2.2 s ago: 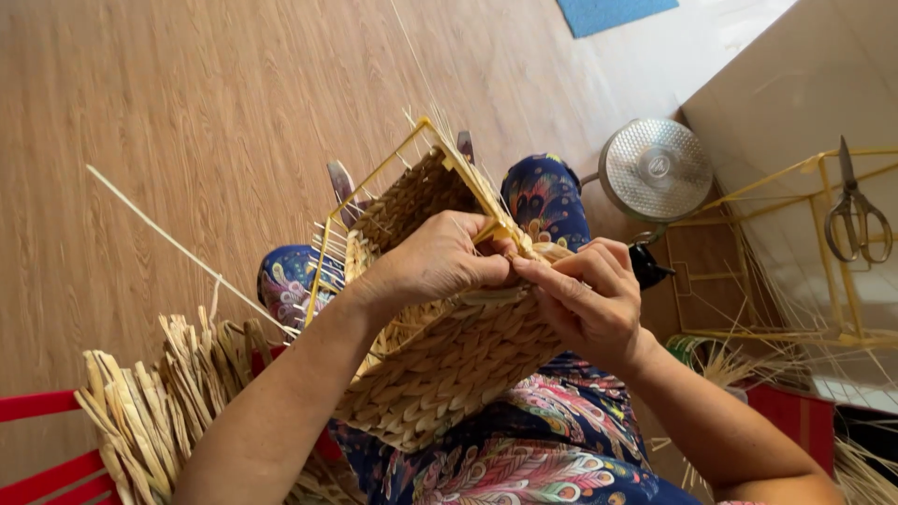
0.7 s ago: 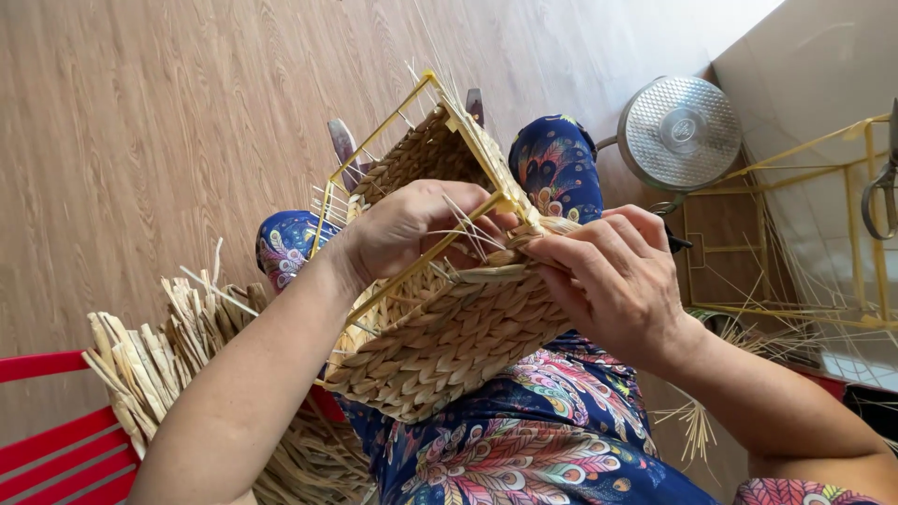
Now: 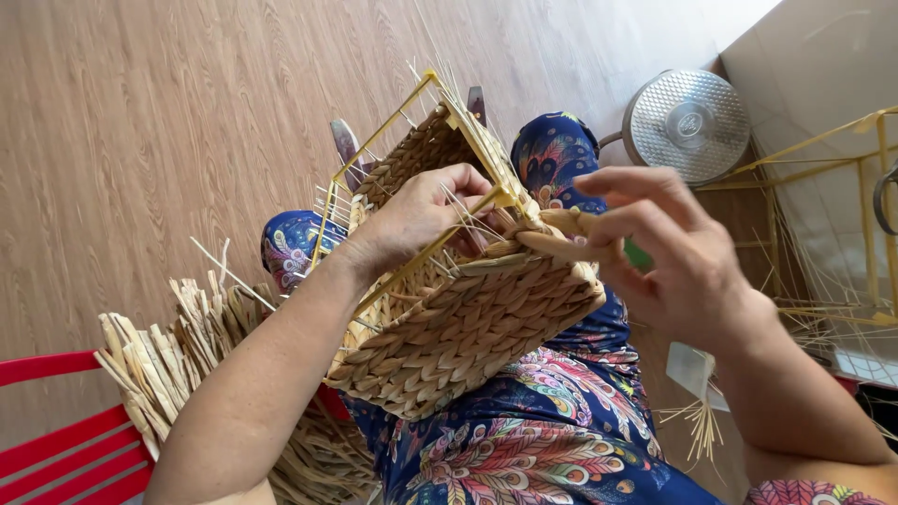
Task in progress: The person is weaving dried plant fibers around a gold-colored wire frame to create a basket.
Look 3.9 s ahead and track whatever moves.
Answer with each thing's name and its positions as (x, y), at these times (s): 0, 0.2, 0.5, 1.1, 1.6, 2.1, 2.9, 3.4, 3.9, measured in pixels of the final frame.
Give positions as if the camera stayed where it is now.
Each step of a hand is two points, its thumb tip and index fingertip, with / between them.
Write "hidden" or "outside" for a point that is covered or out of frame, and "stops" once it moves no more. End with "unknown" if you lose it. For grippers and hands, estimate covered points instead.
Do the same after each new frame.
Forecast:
woven basket with gold wire frame: (449, 274) (446, 270) (445, 270) (446, 266) (442, 269) (444, 275) (433, 259) (421, 253) (421, 250)
left hand: (490, 199)/(494, 206) (476, 181)/(477, 188) (442, 167)/(437, 172) (481, 205)/(478, 203) (452, 237)/(448, 234) (421, 225)/(420, 208) (320, 368)/(306, 297) (319, 357)/(311, 321) (317, 368)/(305, 329)
right hand: (589, 239)/(592, 230) (562, 243)/(570, 242) (536, 236)/(545, 206) (539, 231)/(546, 205) (535, 236)/(540, 200) (525, 227)/(505, 177) (575, 237)/(567, 186) (566, 277)/(560, 230) (558, 278)/(576, 237)

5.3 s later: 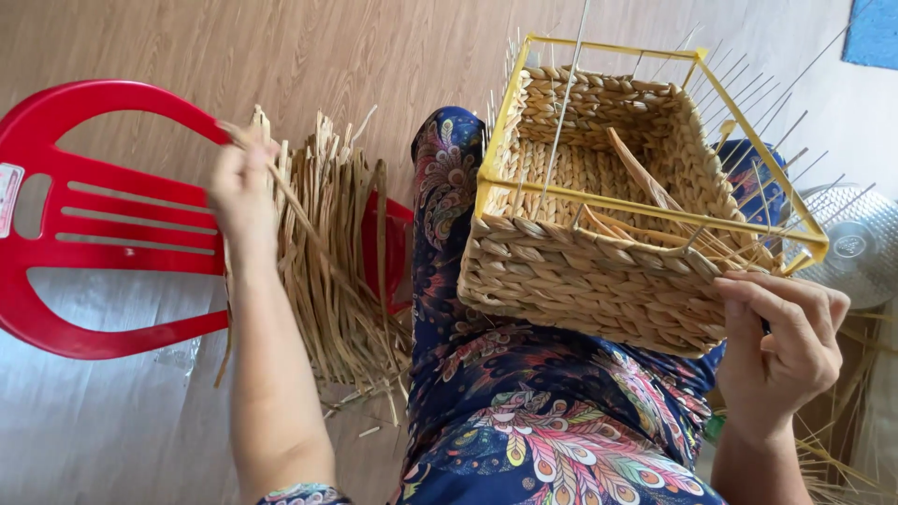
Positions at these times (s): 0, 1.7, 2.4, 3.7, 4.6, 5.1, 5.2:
woven basket with gold wire frame: (617, 203) (650, 197) (661, 194) (658, 179) (662, 185) (661, 185) (648, 186)
dried plant fiber strand: (306, 222) outside (731, 255) (813, 327) (720, 334) (724, 310) (743, 303)
left hand: (255, 145)/(260, 131) (710, 277)/(725, 261) (664, 230)/(679, 208) (608, 328)/(585, 318) (684, 270)/(727, 259) (677, 272)/(712, 252) (685, 265)/(702, 251)
right hand: (739, 293)/(727, 291) outside (755, 285)/(745, 256) (712, 318)/(740, 279) (725, 283)/(734, 255) (715, 298)/(747, 282) (706, 312)/(722, 297)

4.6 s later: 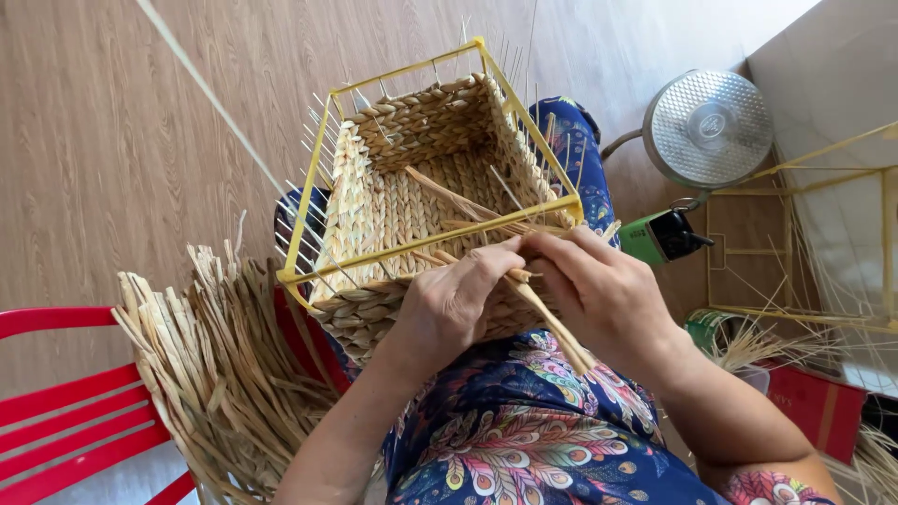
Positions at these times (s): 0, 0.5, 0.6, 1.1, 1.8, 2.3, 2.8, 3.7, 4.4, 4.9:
dried plant fiber strand: (547, 317) (543, 293) (560, 277) (576, 248) (602, 255) (606, 304) (612, 240) (597, 262) (594, 272) (606, 291)
left hand: (495, 274)/(511, 255) (496, 275)/(505, 250) (506, 263)/(511, 246) (538, 255)/(554, 228) (549, 261)/(549, 238) (526, 242)/(523, 232) (554, 257)/(572, 241) (569, 274)/(562, 252) (556, 246)/(555, 234) (517, 244)/(532, 221)
right hand: (539, 266)/(530, 241) (534, 285)/(546, 262) (535, 299)/(533, 284) (593, 258)/(605, 240) (611, 266)/(612, 243) (562, 240)/(572, 225) (617, 252)/(620, 225) (584, 238)/(599, 215) (583, 221)/(584, 168) (626, 208)/(628, 193)

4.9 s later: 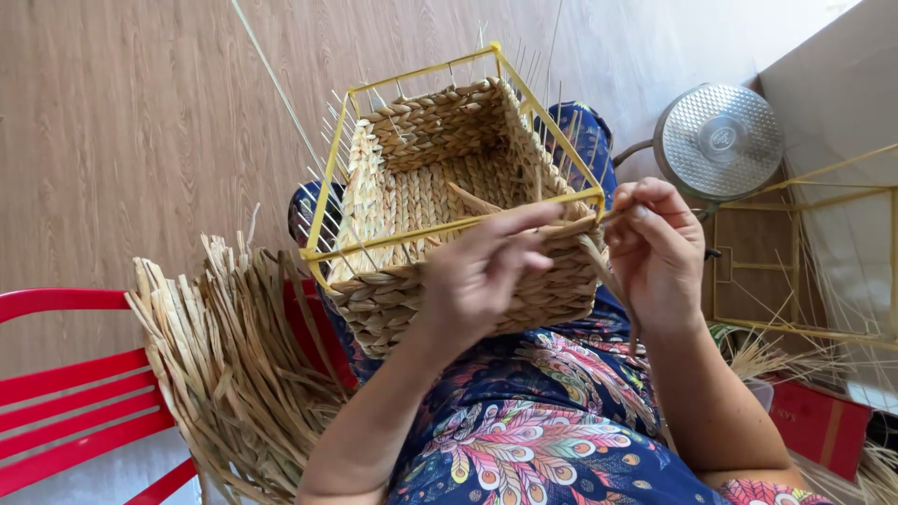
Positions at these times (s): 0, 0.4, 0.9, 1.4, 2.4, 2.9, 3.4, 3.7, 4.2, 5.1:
woven basket with gold wire frame: (457, 210) (459, 214) (484, 207) (493, 208) (420, 203) (423, 206) (419, 208) (419, 208) (420, 208) (434, 202)
dried plant fiber strand: (610, 281) (610, 281) (610, 281) (610, 281) (628, 275) (608, 281) (606, 282) (607, 283) (585, 254) (285, 184)
wide dried plant fiber strand: hidden (259, 313) (296, 328) (249, 301) (799, 264) (588, 211) (579, 207) (566, 210) (624, 208) (589, 288)
left hand: (530, 236)/(545, 214) (136, 339)/(123, 319) (283, 319)/(280, 319) (253, 321)/(271, 311) (560, 230)/(551, 197) (550, 225)/(544, 205) (543, 216)/(534, 214) (543, 218)/(537, 211) (566, 221)/(561, 231) (228, 244)/(255, 269)
right hand: (637, 207)/(639, 192) (657, 220)/(635, 186) (630, 206)/(635, 214) (736, 232)/(730, 209) (811, 258)/(808, 229) (607, 217)/(608, 190) (586, 210)/(581, 192) (577, 210)/(574, 197) (623, 266)/(621, 248) (706, 130)/(694, 108)

